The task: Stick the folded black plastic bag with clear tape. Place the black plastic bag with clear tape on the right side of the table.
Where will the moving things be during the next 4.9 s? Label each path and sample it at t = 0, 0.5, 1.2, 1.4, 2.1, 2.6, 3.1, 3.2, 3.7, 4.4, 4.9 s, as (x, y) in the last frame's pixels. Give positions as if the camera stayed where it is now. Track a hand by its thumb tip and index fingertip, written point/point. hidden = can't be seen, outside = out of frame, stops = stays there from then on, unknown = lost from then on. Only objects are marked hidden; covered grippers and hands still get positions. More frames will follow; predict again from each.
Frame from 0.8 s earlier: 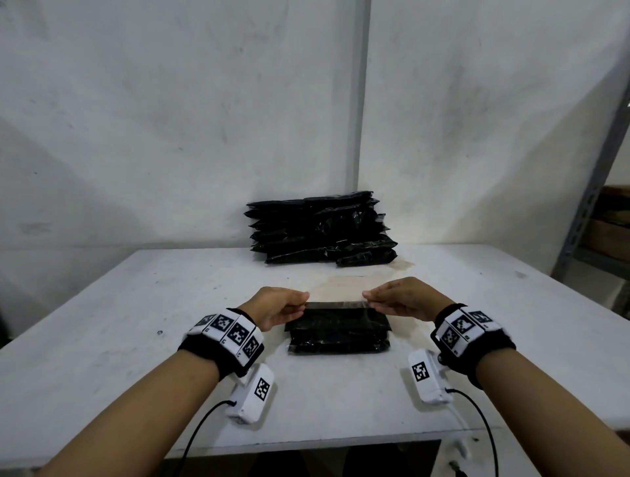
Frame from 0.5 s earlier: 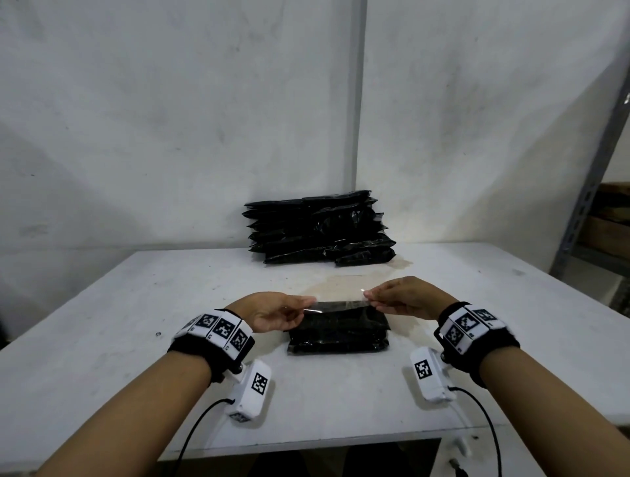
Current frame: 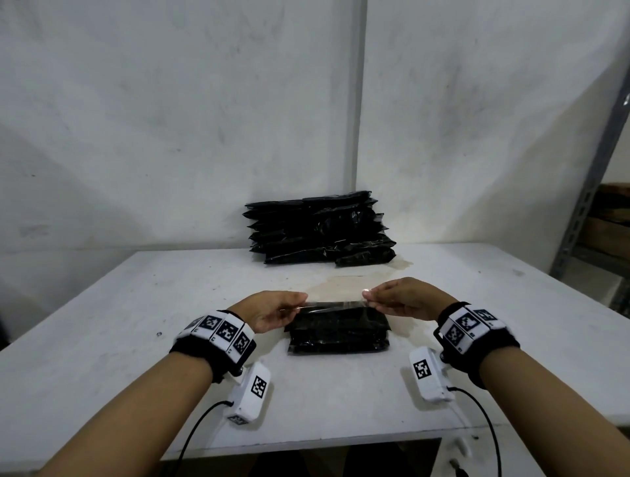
folded black plastic bag: (338, 329) (338, 329) (338, 329) (338, 329) (339, 327) (335, 302) (329, 291) (329, 292) (323, 291) (301, 265) (285, 242)
strip of clear tape: (336, 306) (336, 316) (336, 326) (336, 326) (341, 328) (338, 306) (327, 293) (326, 295) (323, 293) (302, 265) (286, 242)
left hand: (306, 298)/(306, 300) (305, 315)/(305, 318) (311, 328)/(299, 327) (312, 323)/(293, 330) (317, 323)/(309, 330) (319, 303)/(321, 309) (299, 279)/(318, 293) (296, 281)/(316, 294) (296, 281)/(313, 291) (272, 259)/(288, 268) (264, 235)/(277, 241)
right hand: (366, 294)/(364, 296) (367, 312)/(367, 313) (363, 327)/(372, 323) (361, 324)/(386, 323) (361, 330)/(375, 330) (362, 315)/(360, 312) (351, 295)/(344, 298) (348, 297)/(341, 298) (348, 285)/(343, 290) (339, 249)/(333, 265) (305, 244)/(326, 243)

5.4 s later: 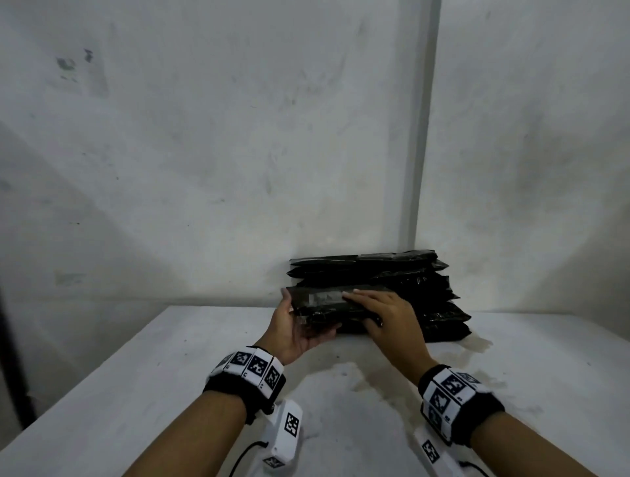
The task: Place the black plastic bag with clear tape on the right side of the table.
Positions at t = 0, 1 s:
folded black plastic bag: (337, 306) (330, 257)
left hand: (290, 289)/(326, 303) (291, 329)/(296, 328)
right hand: (362, 321)/(346, 292) (326, 262)/(329, 251)

